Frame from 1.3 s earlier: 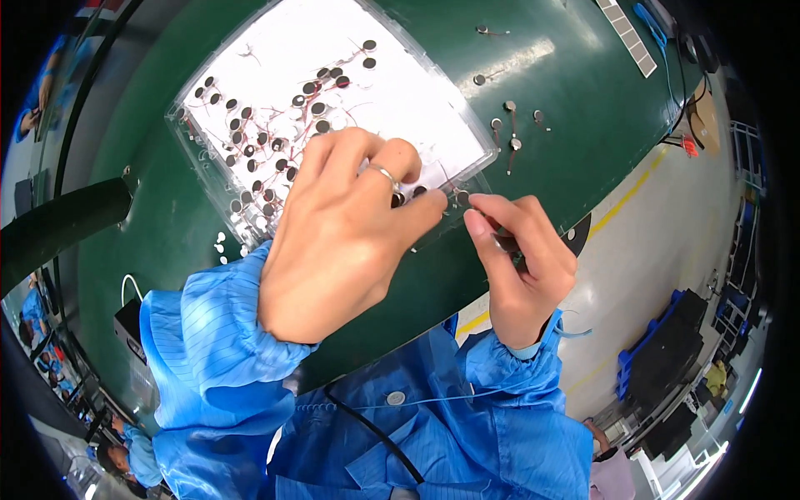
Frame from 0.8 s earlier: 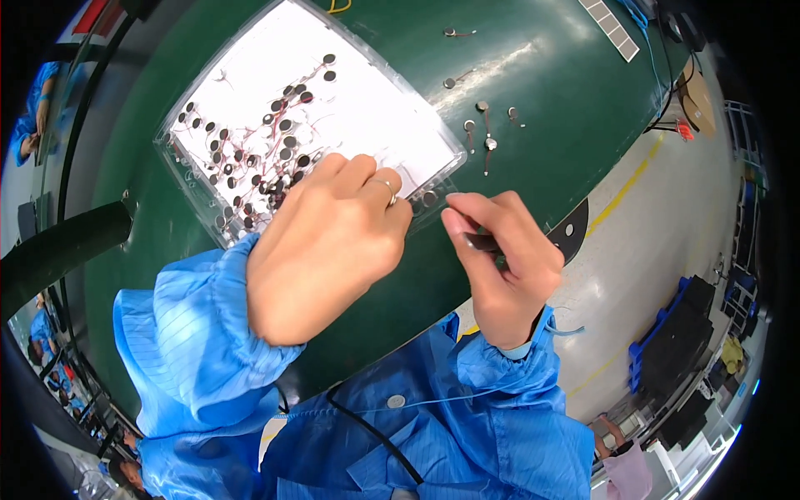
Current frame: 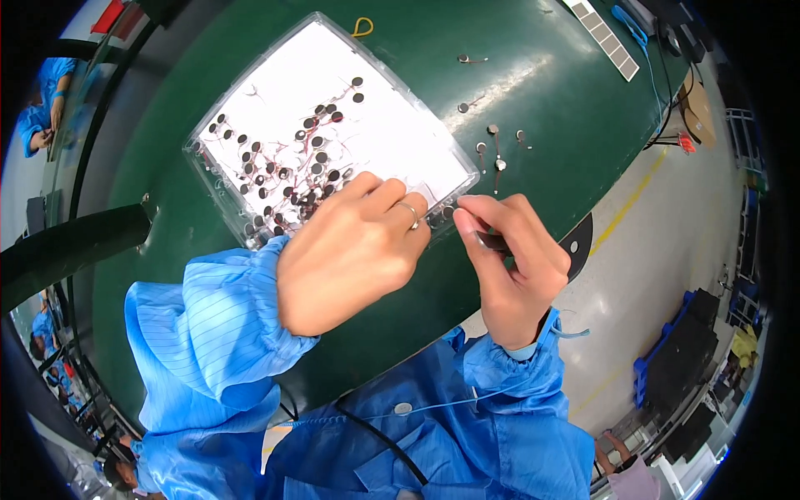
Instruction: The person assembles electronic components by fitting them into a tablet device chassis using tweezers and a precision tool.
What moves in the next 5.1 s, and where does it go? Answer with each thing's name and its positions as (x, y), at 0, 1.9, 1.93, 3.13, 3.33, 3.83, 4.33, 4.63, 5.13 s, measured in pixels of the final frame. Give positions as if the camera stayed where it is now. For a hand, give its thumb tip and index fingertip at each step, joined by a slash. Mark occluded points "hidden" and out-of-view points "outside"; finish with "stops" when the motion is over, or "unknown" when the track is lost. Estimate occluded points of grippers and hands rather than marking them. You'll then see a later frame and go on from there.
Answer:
black tweezers: (494, 242) (516, 252) (513, 254) (563, 189) (539, 209) (514, 217) (525, 230) (508, 230) (481, 257)
coin motor with wires: hidden (456, 211) (456, 211) (546, 120) stops
left hand: (393, 253)/(403, 231) (409, 236)/(435, 207) (412, 236)/(438, 205) (360, 200)/(369, 186) (345, 198)/(355, 180) (376, 175)/(382, 161) (395, 213)/(407, 195) (386, 224)/(407, 200) (390, 217)/(405, 202)
right hand: (457, 226)/(470, 203) (462, 247)/(464, 223) (463, 249)/(465, 222) (539, 169)/(547, 156) (510, 199)/(518, 177) (487, 207)/(491, 186) (499, 215)/(507, 193) (478, 217)/(488, 196) (453, 241)/(462, 191)

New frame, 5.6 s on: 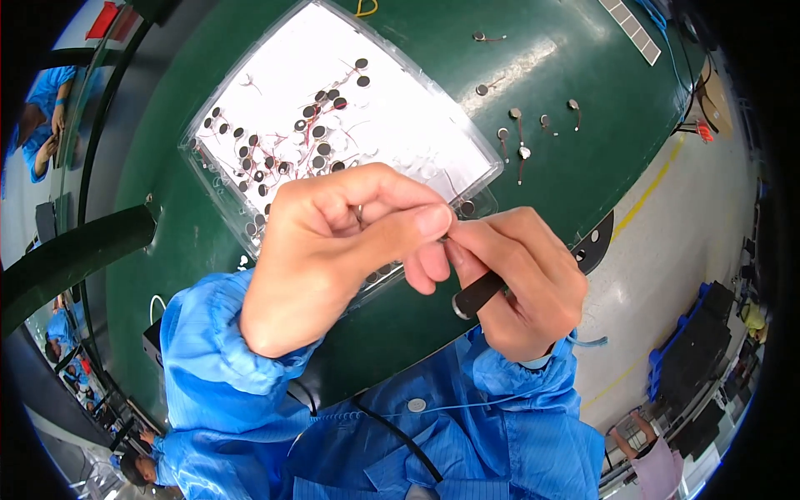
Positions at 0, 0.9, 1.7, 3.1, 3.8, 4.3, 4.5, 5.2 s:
black tweezers: (479, 295) (538, 250) (589, 193) (548, 224) (555, 282) (545, 294) (539, 292) (596, 120)
coin motor with wires: (448, 235) (485, 194) (580, 116) stops
coin motor with wires: hidden hidden hidden (498, 213) (484, 254) (489, 238) (492, 234) (550, 85)
left hand: (432, 226)/(444, 217) (416, 192)/(439, 174) (432, 200)/(450, 186) (467, 225)/(490, 201) (449, 280)/(452, 243) (437, 255)/(488, 234) (442, 252)/(489, 230) (398, 187)/(414, 167)
right hand: (454, 258)/(462, 229) (496, 230)/(509, 215) (571, 169)/(579, 160) (516, 200)/(522, 179) (478, 276)/(487, 264) (491, 281)/(501, 259) (497, 277)/(506, 254) (584, 111)/(586, 103)

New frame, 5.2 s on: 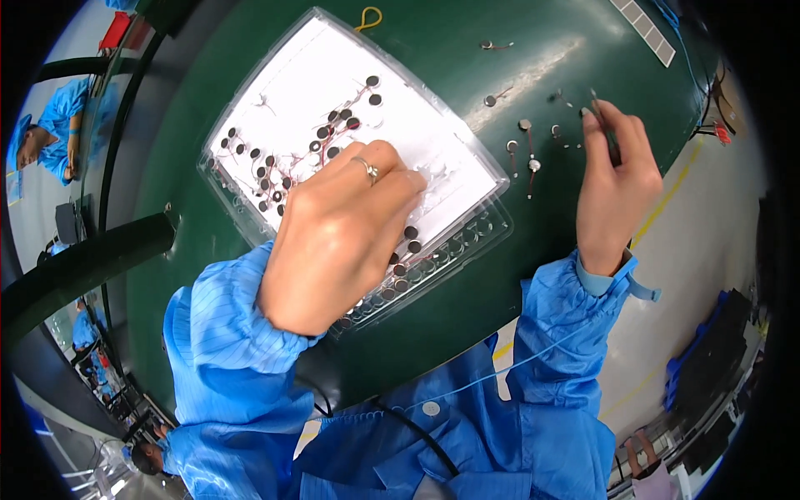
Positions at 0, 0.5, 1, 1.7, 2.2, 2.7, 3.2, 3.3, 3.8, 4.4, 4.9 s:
black tweezers: (606, 130) (597, 206) (538, 271) (490, 276) (489, 278) (601, 161) (603, 230) (594, 237) (526, 298) (514, 297) (603, 122)
coin motor with wires: (558, 94) (538, 74) stops
coin motor with wires: hidden hidden hidden (425, 254) (444, 237) (556, 126) stops
coin motor with wires: hidden hidden (464, 217) (464, 217) (464, 217) (464, 217) (466, 239) (466, 244) (468, 271) (473, 248) (576, 95)
left hand: (401, 205)/(415, 186) (394, 266)/(412, 234) (376, 246)/(398, 225) (398, 275)/(408, 247) (397, 281)/(420, 240) (398, 207)/(409, 191) (424, 253)/(461, 222) (421, 255)/(452, 224) (446, 270)/(455, 252) (414, 274)/(467, 252) (366, 189)/(367, 177)
right hand: (594, 121)/(595, 112) (577, 189)/(587, 170) (500, 247)/(511, 215) (454, 278)/(445, 258) (464, 274)/(465, 253) (591, 155)/(596, 151) (581, 202)/(590, 191) (570, 217)/(582, 199) (483, 288)/(483, 272) (489, 290)/(491, 267) (586, 112)/(586, 111)

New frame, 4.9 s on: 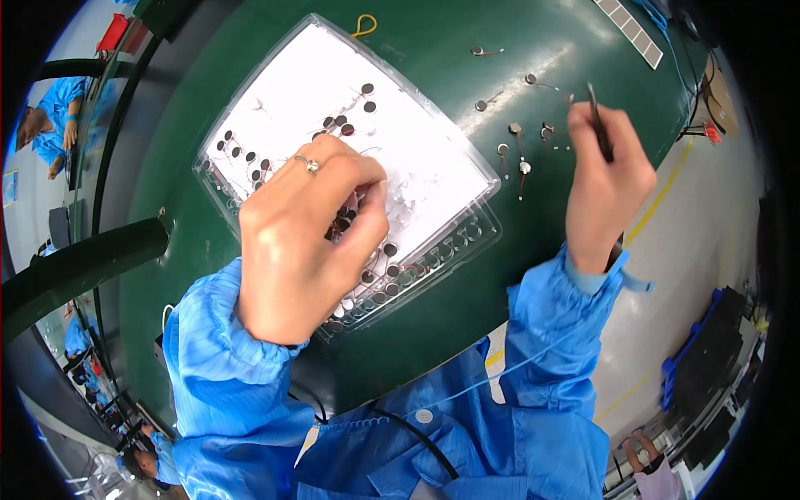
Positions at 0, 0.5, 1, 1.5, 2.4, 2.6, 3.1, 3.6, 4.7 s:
black tweezers: (599, 125) (631, 147) (420, 217) (336, 290) (486, 297) (473, 303) (596, 193) (613, 206) (501, 281)
coin motor with wires: (571, 99) (577, 71) stops
coin motor with wires: hidden hidden hidden hidden (434, 261) (436, 256) (570, 153) (561, 77) (561, 77)
coin motor with wires: hidden hidden hidden hidden hidden hidden (395, 268) hidden (438, 246)
left hand: (365, 191)/(366, 179) (371, 249)/(392, 226) (319, 262)/(339, 245) (325, 250)/(337, 214) (400, 285)/(413, 258) (393, 290)/(415, 256) (379, 199)/(386, 189) (400, 288)/(430, 259) (412, 254)/(429, 228)
right hand: (581, 115)/(582, 114) (601, 128)/(605, 117) (437, 252)/(454, 214) (362, 294)/(374, 272) (449, 293)/(449, 272) (453, 299)/(449, 274) (578, 177)/(577, 170) (590, 178)/(594, 168) (455, 276)/(457, 245)

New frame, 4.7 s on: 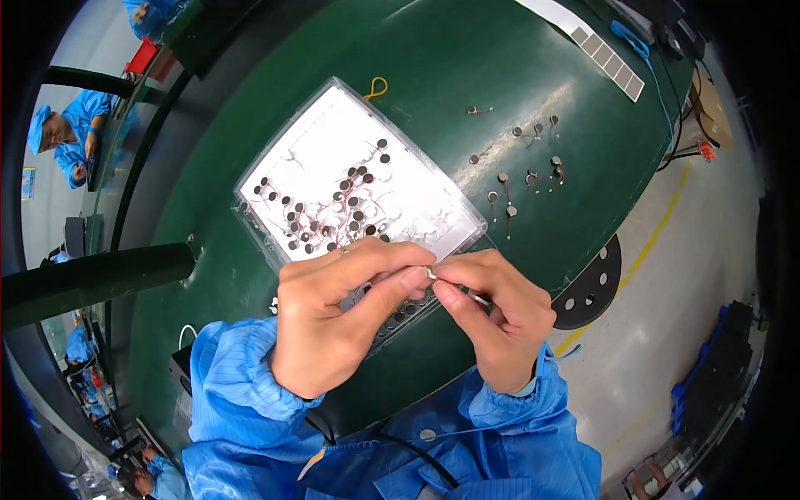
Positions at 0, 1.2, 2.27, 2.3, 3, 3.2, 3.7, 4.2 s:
black tweezers: (481, 299) (503, 301) (534, 270) (552, 251) (571, 203) (540, 243) (503, 272) (494, 271)
coin motor with wires: (430, 272) (444, 272) (483, 229) (501, 206) (517, 90) stops
left hand: (410, 277)/(423, 258) (411, 282)/(429, 257) (399, 263)/(411, 245) (392, 249)/(402, 233) (380, 283)/(394, 260) (385, 300)/(399, 268) (379, 300)/(394, 267) (397, 299)/(412, 272)
right hand: (445, 297)/(444, 271) (472, 298)/(467, 276) (503, 258)/(505, 242) (520, 237)/(521, 224) (544, 180)/(545, 170) (514, 227)/(517, 204) (475, 257)/(484, 233) (469, 257)/(479, 237)

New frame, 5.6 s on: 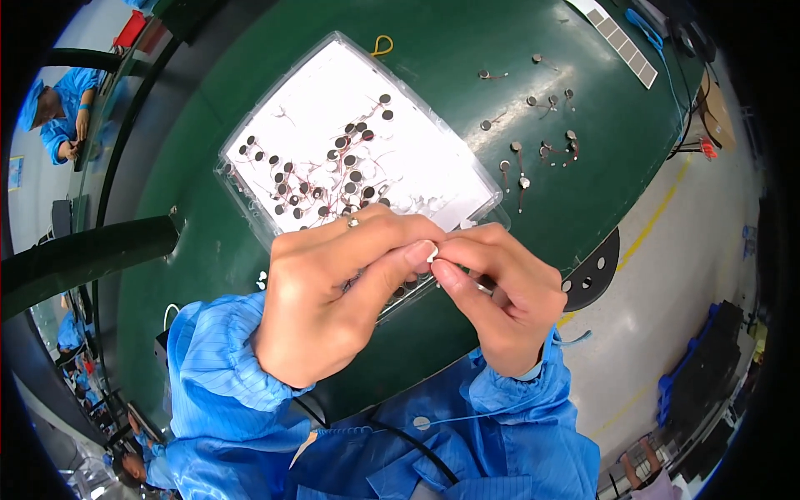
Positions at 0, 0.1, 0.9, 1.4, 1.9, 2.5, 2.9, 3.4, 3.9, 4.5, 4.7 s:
black tweezers: (484, 284) (488, 283) (497, 286) (506, 273) (568, 246) (589, 258) (551, 272) (479, 294) (486, 314) (472, 324) (423, 334)
coin motor with wires: (431, 251) (431, 250) (437, 253) (451, 242) (534, 205) (545, 184) stops
coin motor with wires: hidden hidden hidden hidden hidden hidden hidden hidden hidden (384, 270) (402, 272)
left hand: (409, 257)/(423, 241) (404, 255)/(421, 237) (424, 246)/(432, 228) (416, 253)/(441, 227) (388, 184)/(398, 175) (380, 289)/(400, 264) (377, 290)/(394, 272) (401, 276)/(445, 228) (398, 300)/(436, 246) (368, 259)/(385, 238) (389, 265)/(407, 239)
right hand: (446, 276)/(443, 250) (447, 282)/(443, 254) (455, 275)/(449, 255) (471, 274)/(470, 252) (539, 230)/(542, 225) (565, 228)/(574, 214) (520, 249)/(532, 228) (445, 273)/(449, 251) (426, 281)/(452, 261) (411, 296)/(422, 265) (399, 293)/(408, 273)

